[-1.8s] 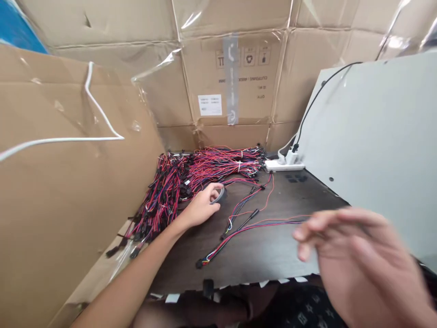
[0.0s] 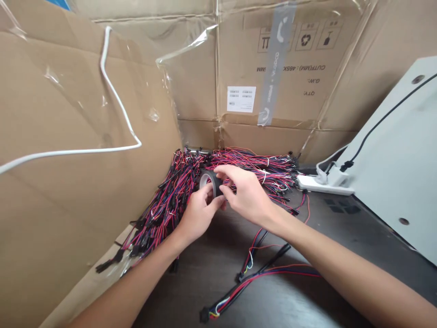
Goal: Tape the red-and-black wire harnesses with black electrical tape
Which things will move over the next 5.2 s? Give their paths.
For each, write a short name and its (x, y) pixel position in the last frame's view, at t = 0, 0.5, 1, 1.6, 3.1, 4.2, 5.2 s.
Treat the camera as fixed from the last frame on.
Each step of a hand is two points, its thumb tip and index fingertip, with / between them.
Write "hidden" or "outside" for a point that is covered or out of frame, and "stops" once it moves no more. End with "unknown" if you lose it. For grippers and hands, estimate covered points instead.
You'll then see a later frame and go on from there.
roll of black electrical tape: (210, 185) (210, 186) (222, 191) (218, 193) (217, 201) (216, 201) (210, 200)
left hand: (227, 196)/(226, 192) (226, 196)/(224, 198) (223, 196)/(224, 186) (221, 196)/(222, 187) (222, 205)/(224, 201) (224, 204)/(217, 215) (217, 202)/(208, 212)
right hand: (227, 185)/(214, 178) (228, 190)/(224, 188) (232, 181)/(231, 170) (228, 193)/(215, 160) (228, 200)/(229, 204) (228, 204)/(232, 208) (221, 202)/(225, 206)

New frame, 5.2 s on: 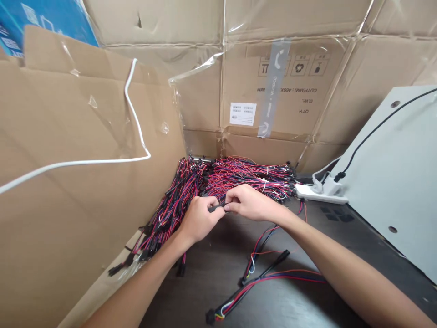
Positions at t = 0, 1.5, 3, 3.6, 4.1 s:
left hand: (222, 208)/(214, 218) (220, 206)/(211, 217) (226, 213)/(222, 218) (222, 203)/(211, 217) (216, 195)/(206, 208)
right hand: (226, 209)/(230, 213) (224, 207)/(229, 211) (227, 208)/(230, 214) (229, 206)/(228, 214) (217, 220)/(219, 232)

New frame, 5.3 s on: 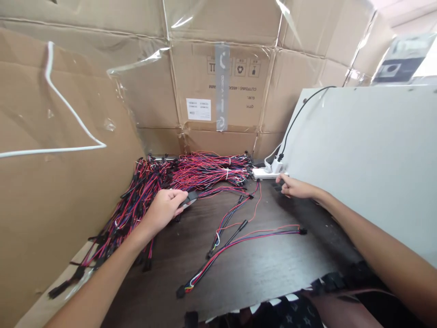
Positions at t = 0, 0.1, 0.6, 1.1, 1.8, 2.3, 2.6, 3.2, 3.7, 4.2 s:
roll of black electrical tape: (187, 199) (187, 199) (189, 199) (188, 200) (178, 189) (179, 185) (179, 184) (176, 191) (181, 194) (180, 194)
left hand: (189, 194)/(187, 208) (189, 193)/(185, 209) (190, 194)/(188, 208) (191, 195)/(185, 211) (196, 200)/(193, 184) (191, 197)/(196, 187) (188, 193)/(192, 194) (182, 192)/(188, 191) (185, 195)/(194, 189) (185, 196)/(191, 192)
right hand: (284, 194)/(278, 185) (283, 194)/(277, 185) (281, 195)/(276, 187) (281, 194)/(278, 188) (192, 187)/(179, 181) (193, 180)/(185, 179) (189, 185)/(191, 185) (195, 183)/(186, 163) (192, 192)/(190, 197) (190, 192)/(189, 197)

